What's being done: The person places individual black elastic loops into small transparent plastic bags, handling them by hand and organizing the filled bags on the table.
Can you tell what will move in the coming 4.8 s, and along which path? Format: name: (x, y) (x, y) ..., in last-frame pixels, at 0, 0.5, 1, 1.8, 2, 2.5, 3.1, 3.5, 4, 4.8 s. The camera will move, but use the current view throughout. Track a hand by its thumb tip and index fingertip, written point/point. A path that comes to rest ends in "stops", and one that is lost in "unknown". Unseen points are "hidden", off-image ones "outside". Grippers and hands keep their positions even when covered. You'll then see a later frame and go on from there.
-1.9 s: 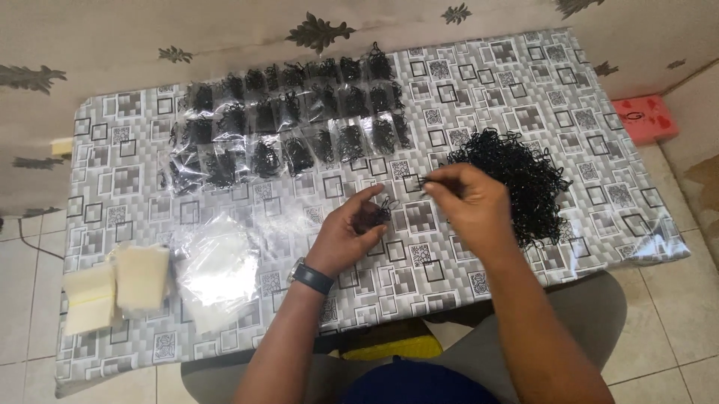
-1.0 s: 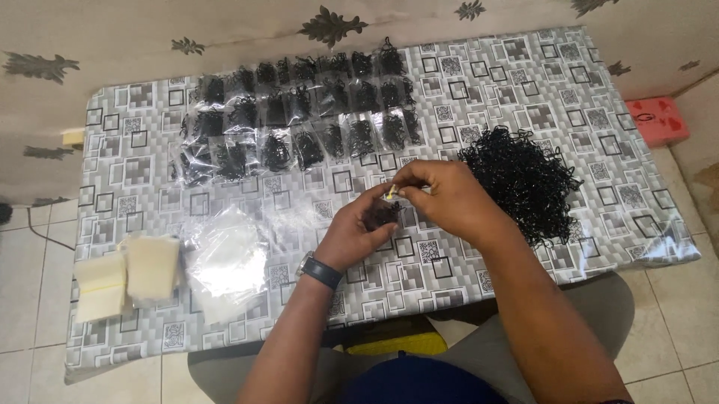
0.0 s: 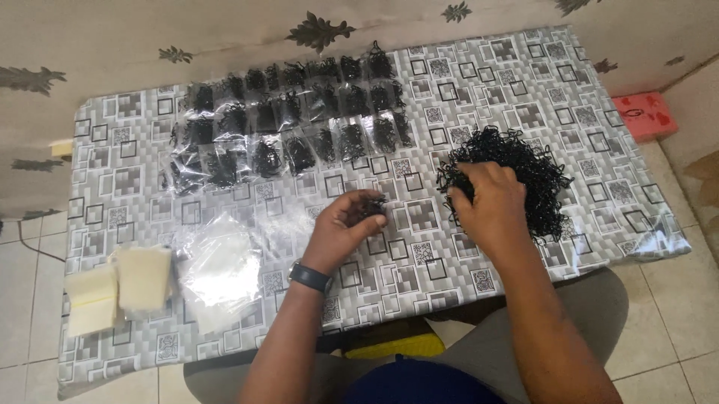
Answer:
black elastic loop: hidden hidden (480, 189) (384, 193) hidden hidden hidden hidden hidden hidden
black elastic loop: hidden hidden hidden hidden hidden (458, 190) (400, 191) (383, 200) hidden hidden
left hand: (384, 221)/(377, 194) (384, 222)/(377, 207) (391, 232)/(384, 197) (391, 234)/(386, 192) (387, 226)/(381, 190) (379, 216)/(376, 206) (389, 231)/(387, 206) (390, 233)/(389, 206) (389, 232)/(385, 206) (378, 216)/(379, 211)
right hand: (455, 193)/(459, 170) (494, 189)/(492, 174) (483, 190)/(481, 186) (401, 193)/(385, 193) (427, 183)/(411, 176) (463, 194)/(459, 189) (401, 197)/(400, 188) (386, 201)/(378, 192) (398, 199)/(379, 193) (401, 221)/(398, 214)

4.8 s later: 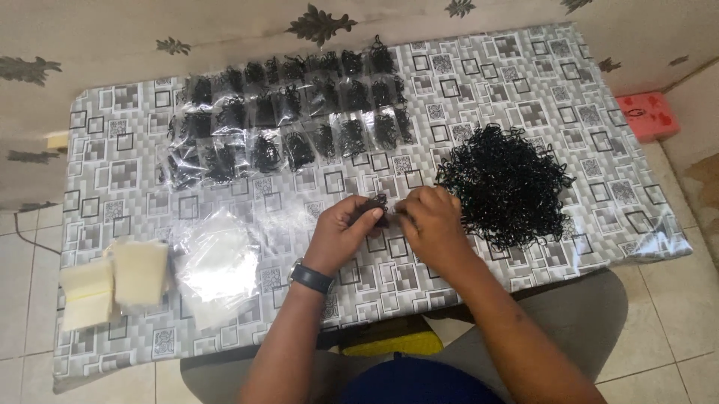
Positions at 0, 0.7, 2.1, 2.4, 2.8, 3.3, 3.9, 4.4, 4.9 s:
small clear bag of black elastic loops: (372, 210) (373, 212) (244, 68) (227, 84) stops
left hand: (380, 212)/(381, 207) (386, 222)/(383, 203) (259, 70)/(241, 44) (342, 201)/(342, 184) (367, 258)/(365, 235) stops
right hand: (403, 218)/(400, 211) (404, 217)/(387, 200) (399, 253)/(391, 230) (402, 240)/(408, 213) (402, 216)/(412, 182) (513, 197)/(555, 166) (538, 178)/(529, 161) (511, 183)/(510, 167) (503, 196)/(502, 182)

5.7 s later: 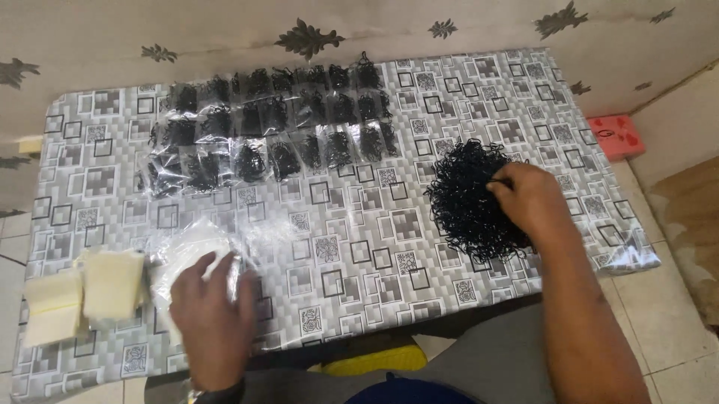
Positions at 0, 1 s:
left hand: (249, 273)/(234, 254) (200, 292)/(192, 274)
right hand: (489, 188)/(492, 186) (513, 204)/(532, 192)

